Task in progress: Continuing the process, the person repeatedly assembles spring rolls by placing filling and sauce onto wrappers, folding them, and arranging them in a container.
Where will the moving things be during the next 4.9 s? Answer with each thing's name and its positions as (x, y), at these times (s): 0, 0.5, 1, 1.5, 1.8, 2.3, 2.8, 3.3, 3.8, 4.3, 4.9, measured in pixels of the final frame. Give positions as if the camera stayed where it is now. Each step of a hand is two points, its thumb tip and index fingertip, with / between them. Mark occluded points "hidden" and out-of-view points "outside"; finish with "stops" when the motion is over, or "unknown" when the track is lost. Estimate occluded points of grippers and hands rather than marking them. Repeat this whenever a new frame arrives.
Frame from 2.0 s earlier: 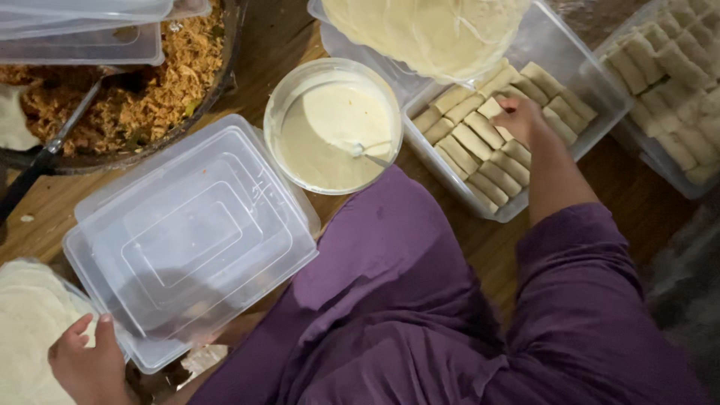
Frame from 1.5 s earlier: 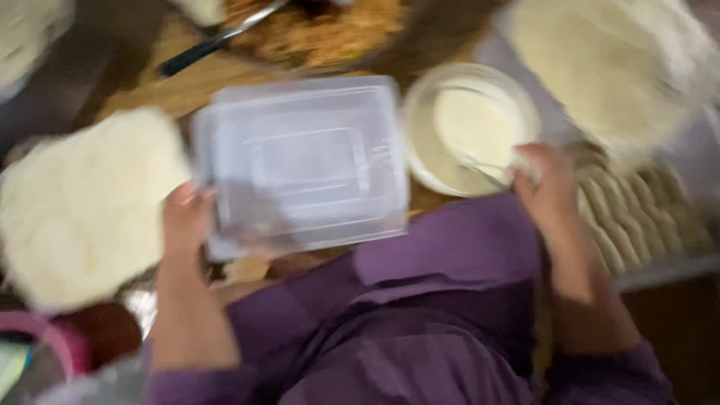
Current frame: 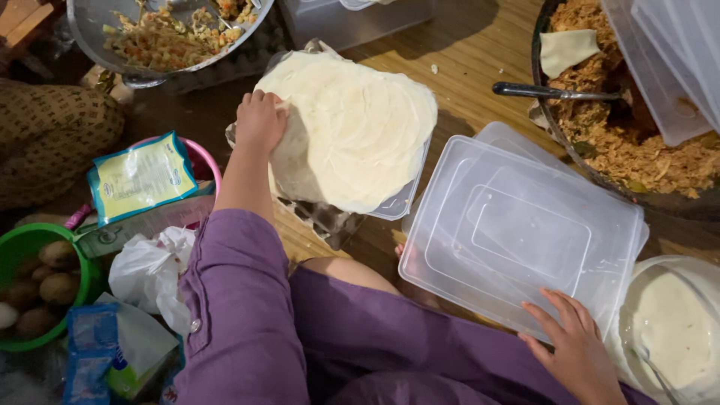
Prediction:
thin spring roll wrapper: (295, 141) (312, 154) (507, 286) (571, 329) (534, 327) (543, 235) (529, 237) stops
pinch of orange shredded filling: hidden hidden hidden hidden hidden hidden hidden hidden (626, 152) (578, 212) (520, 250)
left hand: (282, 109)/(276, 102) (293, 133)/(297, 111) (520, 270)/(536, 265) (542, 312)/(539, 306) (540, 293)/(539, 293) (511, 262)/(511, 256) (513, 209)/(517, 194) (501, 197)/(504, 180) (498, 204)/(498, 192) (496, 204)/(499, 187) (508, 255)/(509, 239)
right hand: (524, 338)/(523, 305) (523, 340)/(526, 305) (543, 330)/(573, 285) (638, 353)/(623, 347) (613, 336)/(600, 329) (573, 289)/(572, 287) (645, 183)/(641, 178) (609, 143)/(612, 134) (617, 164)/(619, 148) (564, 236)/(561, 208) (515, 255)/(516, 242)

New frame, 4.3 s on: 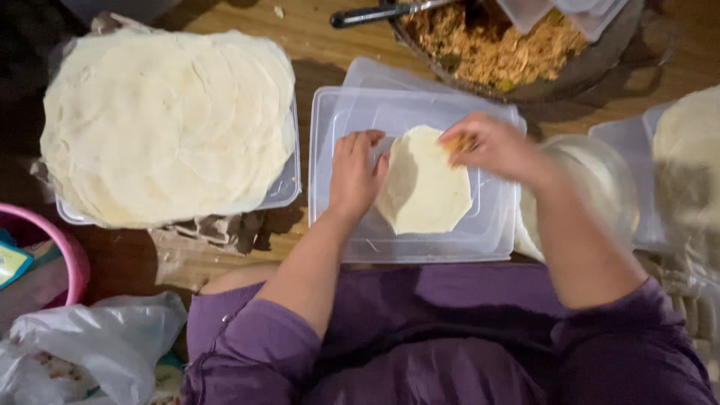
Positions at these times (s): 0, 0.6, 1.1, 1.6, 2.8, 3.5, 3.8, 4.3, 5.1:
pinch of orange shredded filling: (457, 143) (422, 192) (421, 190) (423, 188) (419, 192) (432, 188) (422, 188) stops
left hand: (384, 157)/(379, 138) (413, 202)/(410, 185) (419, 199)/(416, 185) (428, 198)/(424, 183) (397, 193)/(390, 181) (441, 194)/(434, 189) (441, 194)/(432, 189) (395, 188)/(392, 174) (399, 185)/(406, 177)
right hand: (451, 172)/(441, 143) (420, 199)/(417, 186) (430, 191)/(432, 189) (440, 193)/(440, 187) (438, 202)/(436, 190) (445, 189)/(446, 184) (481, 156)/(485, 148) (444, 211)/(441, 178) (560, 236)/(564, 240)

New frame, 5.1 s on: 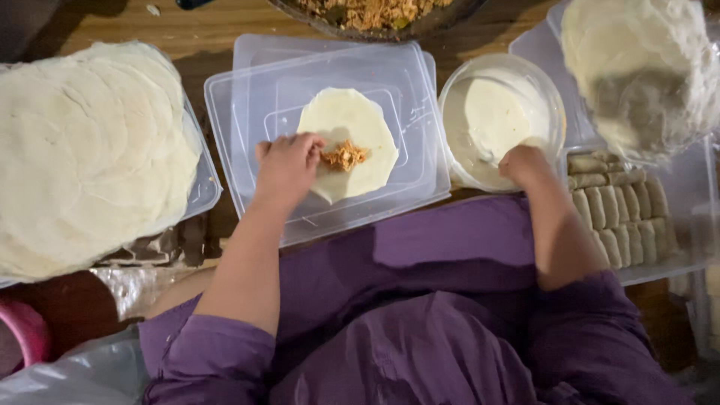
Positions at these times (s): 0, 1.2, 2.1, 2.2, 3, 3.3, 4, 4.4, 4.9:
thin spring roll wrapper: (348, 144) (348, 144) (348, 144) (348, 144) (348, 144) (348, 144) (337, 137) stops
small metal sauce spoon: (495, 161) (425, 155) (369, 170) (368, 170) (386, 157) (509, 131) (491, 162) stops
left hand: (315, 158)/(319, 149) (284, 156)/(275, 137) (318, 196)/(310, 189) (321, 200)/(313, 192) (323, 199)/(317, 193) (326, 202)/(321, 195) (319, 164)/(315, 168) (305, 150)/(310, 146) (318, 165)/(317, 166)
right hand: (500, 162)/(505, 164) (447, 172)/(443, 163) (399, 176)/(393, 170) (396, 177)/(390, 175) (411, 169)/(407, 164) (519, 140)/(508, 134) (367, 176)/(367, 174) (336, 174)/(330, 160) (342, 180)/(336, 160)

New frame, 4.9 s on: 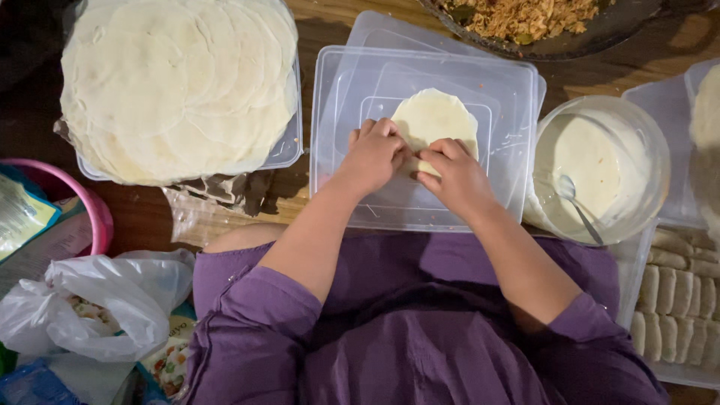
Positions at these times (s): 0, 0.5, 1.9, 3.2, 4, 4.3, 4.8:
thin spring roll wrapper: (431, 135) (427, 133) (437, 135) (442, 104) (450, 115) (452, 105) (467, 124)
left hand: (404, 156)/(401, 156) (373, 161)/(375, 159) (421, 177)/(418, 160) (435, 110)/(430, 105) (424, 115)/(425, 100) (435, 118)/(436, 71) (419, 85)/(482, 102)
right hand: (422, 177)/(423, 156) (413, 176)/(405, 152) (432, 176)/(437, 150) (455, 126)/(445, 110) (471, 126)/(467, 110) (468, 126)/(468, 91) (491, 123)/(501, 76)

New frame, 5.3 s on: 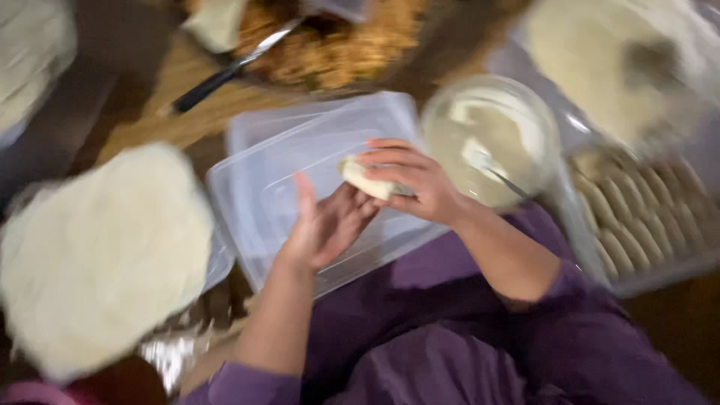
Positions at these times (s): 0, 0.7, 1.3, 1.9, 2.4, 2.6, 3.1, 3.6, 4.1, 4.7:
thin spring roll wrapper: (369, 179) (688, 150) hidden hidden hidden hidden hidden hidden hidden hidden
thin spring roll wrapper: hidden hidden hidden hidden hidden (78, 280) (92, 301) (132, 365) (336, 265) (347, 247)
left hand: (291, 180)/(375, 167) (281, 184)/(294, 166) (255, 202)/(254, 205) (33, 334)/(7, 338) (33, 285)/(36, 278) (29, 280)/(10, 266) (36, 316)/(21, 320) (50, 345)/(43, 358) (311, 281)/(305, 263) (287, 250)/(295, 262)
right hand: (375, 208)/(362, 174) (671, 154)/(681, 145) (652, 165)/(655, 146) (425, 180)/(418, 171) (434, 179)/(427, 172) (428, 178)/(421, 173) (433, 180)/(424, 176) (393, 202)/(387, 196) (322, 275)/(328, 264) (373, 222)/(368, 220)

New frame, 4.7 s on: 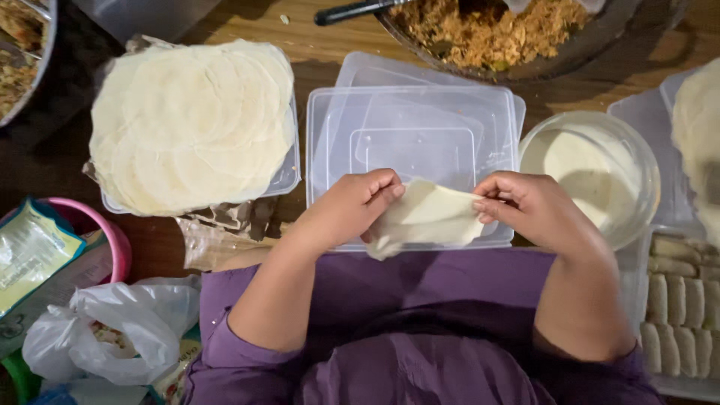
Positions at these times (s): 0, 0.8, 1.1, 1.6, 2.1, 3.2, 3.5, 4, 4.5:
thin spring roll wrapper: (425, 217) (417, 162) (419, 171) (418, 177) stops
pinch of orange shredded filling: hidden hidden hidden hidden (446, 29) (430, 127) (412, 175) (419, 182) (418, 185)
left hand: (398, 188)/(396, 202) (398, 201)/(393, 207) (403, 243)/(402, 224) (368, 179)/(355, 174) (368, 177)/(355, 160) (373, 168)/(361, 156) (389, 181)/(385, 160) (402, 182)/(403, 161) (401, 199)/(406, 168)
right hand: (479, 206)/(474, 202) (465, 178)/(468, 179) (460, 195)/(465, 192) (479, 50)/(479, 53) (441, 37)/(440, 31) (430, 139)/(424, 120) (416, 183)/(416, 162) (434, 182)/(431, 174) (437, 191)/(436, 178)

